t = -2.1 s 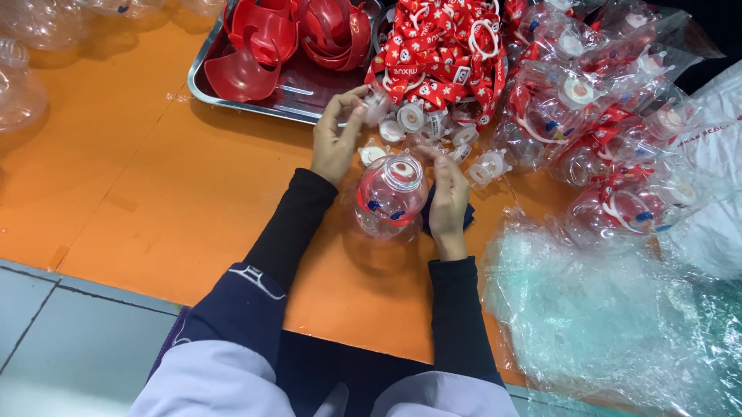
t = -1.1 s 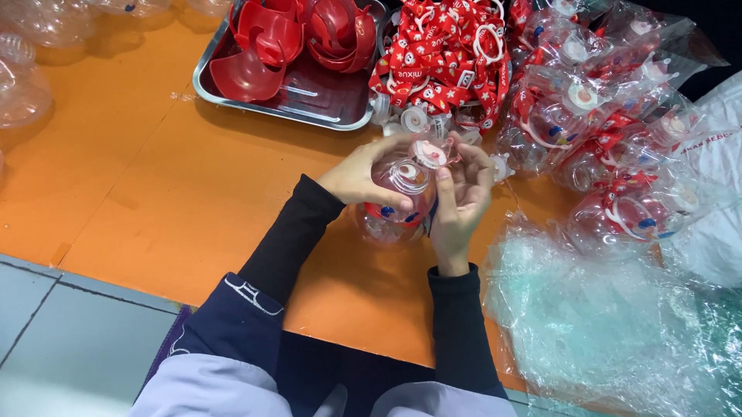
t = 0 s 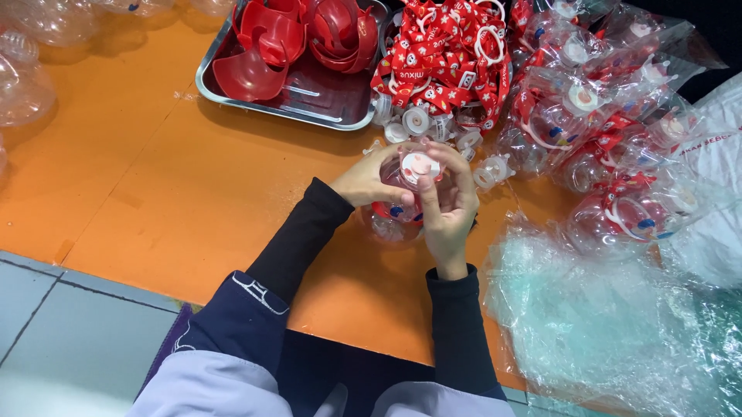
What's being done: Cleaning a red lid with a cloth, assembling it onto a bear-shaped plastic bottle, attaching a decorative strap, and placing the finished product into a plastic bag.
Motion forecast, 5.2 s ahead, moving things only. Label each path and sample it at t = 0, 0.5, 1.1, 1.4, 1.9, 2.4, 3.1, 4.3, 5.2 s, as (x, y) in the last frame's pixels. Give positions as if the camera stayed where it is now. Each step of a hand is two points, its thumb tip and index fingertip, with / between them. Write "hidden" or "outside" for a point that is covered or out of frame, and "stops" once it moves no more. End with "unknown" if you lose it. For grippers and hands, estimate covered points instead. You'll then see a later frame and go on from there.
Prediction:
left hand: (418, 202)/(431, 146) (415, 179)/(429, 146) (403, 186)/(431, 146) (401, 186)/(424, 147) (403, 188)/(427, 145) (410, 202)/(431, 146) (412, 211)/(423, 154) (418, 215)/(429, 154) (424, 214)/(429, 153)
right hand: (426, 172)/(430, 155) (453, 190)/(423, 176) (410, 182)/(424, 168) (459, 180)/(418, 167) (430, 179)/(454, 151) (436, 181)/(434, 145) (409, 179)/(423, 176) (425, 182)/(426, 148) (408, 179)/(419, 162)

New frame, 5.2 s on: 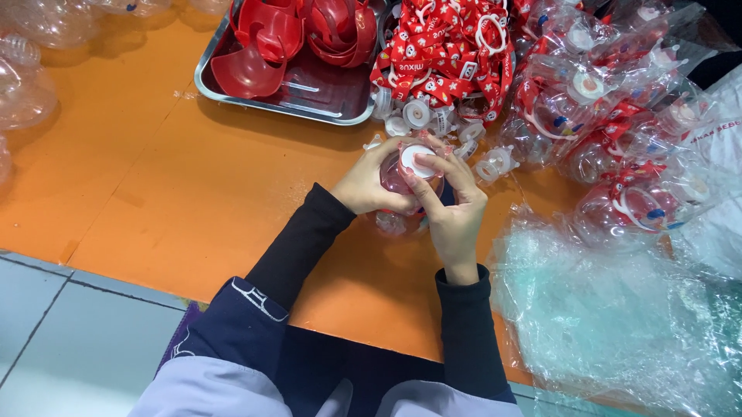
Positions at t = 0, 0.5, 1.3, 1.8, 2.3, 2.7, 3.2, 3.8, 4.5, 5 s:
red printed strap with pink ring: hidden hidden hidden hidden hidden (446, 63) (419, 82) (403, 130) (410, 130) (444, 127)
left hand: (424, 209)/(428, 146) (413, 215)/(426, 146) (363, 144)/(418, 111) (428, 93)/(406, 86) (425, 90)/(397, 112) (458, 114)/(440, 30) (387, 79)/(402, 52) (391, 124)/(404, 107) (407, 139)/(430, 136) (409, 131)/(421, 116)
right hand: (406, 173)/(417, 156) (409, 177)/(417, 154) (490, 144)/(491, 115) (469, 105)/(470, 101) (472, 99)/(475, 96) (464, 62)/(456, 32) (529, 139)/(503, 128) (503, 150)/(471, 143) (456, 145)/(414, 135) (523, 158)/(474, 135)

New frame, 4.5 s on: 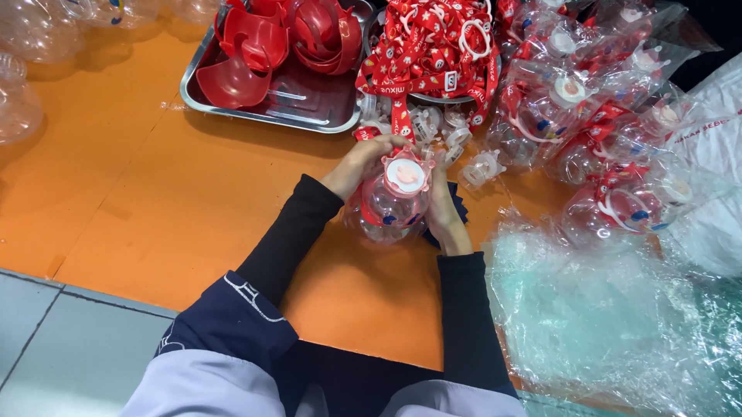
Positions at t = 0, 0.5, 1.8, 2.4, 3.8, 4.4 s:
red printed strap with pink ring: (394, 137) (427, 134) (404, 134) (286, 82) (382, 147) (385, 159)
left hand: (391, 147)/(414, 143) (393, 138)/(405, 123) (353, 104)/(357, 92) (257, 70)/(266, 43) (384, 122)/(369, 116) (392, 138)/(382, 145)
right hand: (439, 152)/(399, 142) (507, 162)/(459, 140) (516, 162)/(491, 164) (470, 163)/(447, 145) (411, 166)/(409, 156) (421, 168)/(424, 158)

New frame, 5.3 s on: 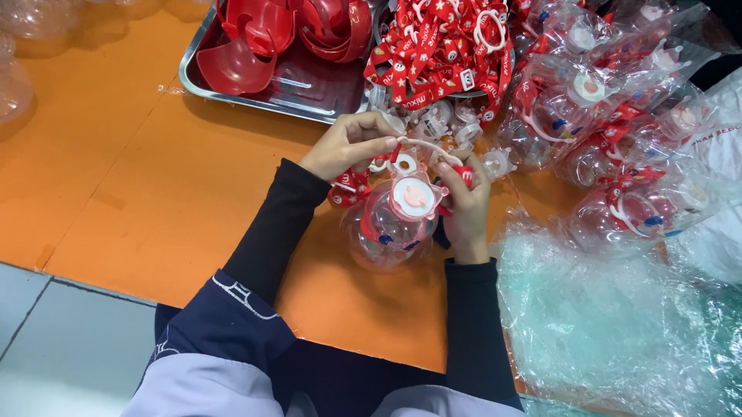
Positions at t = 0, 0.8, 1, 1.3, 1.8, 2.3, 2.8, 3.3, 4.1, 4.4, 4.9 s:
red printed strap with pink ring: (392, 162) (390, 161) (393, 160) (398, 163) (395, 156) (397, 156) (387, 149) (389, 151) (418, 145) (417, 134) (421, 134)
left hand: (395, 142)/(401, 138) (396, 142)/(388, 89) (395, 140)/(401, 115) (399, 154)/(408, 155) (393, 139)/(385, 140) (401, 146)/(399, 135) (393, 127)/(389, 117) (401, 133)/(406, 117) (397, 165)/(398, 129) (360, 94)/(355, 87) (363, 121)/(355, 84)
right hand: (442, 163)/(443, 162) (444, 172)/(437, 181) (429, 172)/(440, 180) (436, 163)/(450, 159) (435, 164)/(451, 179) (441, 166)/(455, 188) (442, 167)/(453, 180) (459, 156)/(463, 136) (497, 157)/(490, 156) (503, 160)/(500, 160) (533, 160)/(528, 153)

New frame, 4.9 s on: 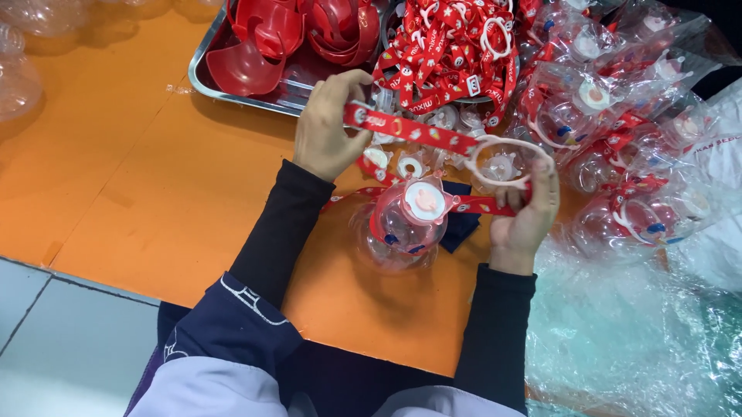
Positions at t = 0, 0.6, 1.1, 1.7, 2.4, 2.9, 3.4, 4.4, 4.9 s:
red printed strap with pink ring: (429, 136) (426, 136) (398, 129) (403, 153) (406, 161) (412, 148) (414, 149) (405, 187) (405, 200)
left hand: (372, 121)/(366, 84) (335, 73)/(336, 70) (296, 56)/(328, 77) (345, 118)/(337, 97) (410, 140)/(403, 162) (404, 153)/(419, 96) (409, 121)/(412, 106) (390, 185)/(393, 177) (402, 189)/(376, 192)
right hand: (539, 163)/(534, 156) (557, 169)/(551, 164) (489, 182)/(492, 174) (532, 159)/(510, 159) (464, 169)/(459, 177) (472, 170)/(499, 152) (462, 166)/(466, 168) (471, 201)/(468, 179) (468, 201)/(455, 200)

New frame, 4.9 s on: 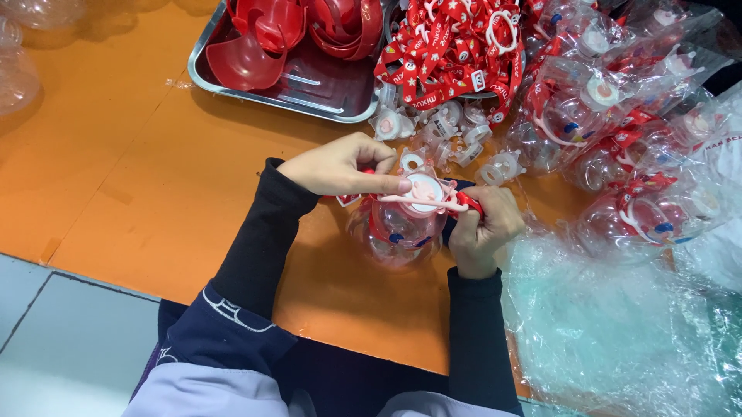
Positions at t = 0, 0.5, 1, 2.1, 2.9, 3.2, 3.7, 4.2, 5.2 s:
left hand: (403, 188)/(376, 191) (397, 232)/(427, 135) (423, 224)/(445, 172) (396, 164)/(421, 151) (403, 161)/(381, 195) (402, 163)/(384, 191) (397, 159)/(381, 185) (395, 156)/(380, 177) (382, 156)/(365, 181)
right hand: (470, 200)/(457, 199) (447, 211)/(489, 162) (435, 208)/(439, 186) (467, 216)/(477, 180) (455, 190)/(447, 193) (458, 188)/(445, 201) (452, 179)/(445, 197) (452, 181)/(439, 196) (446, 172)/(448, 191)

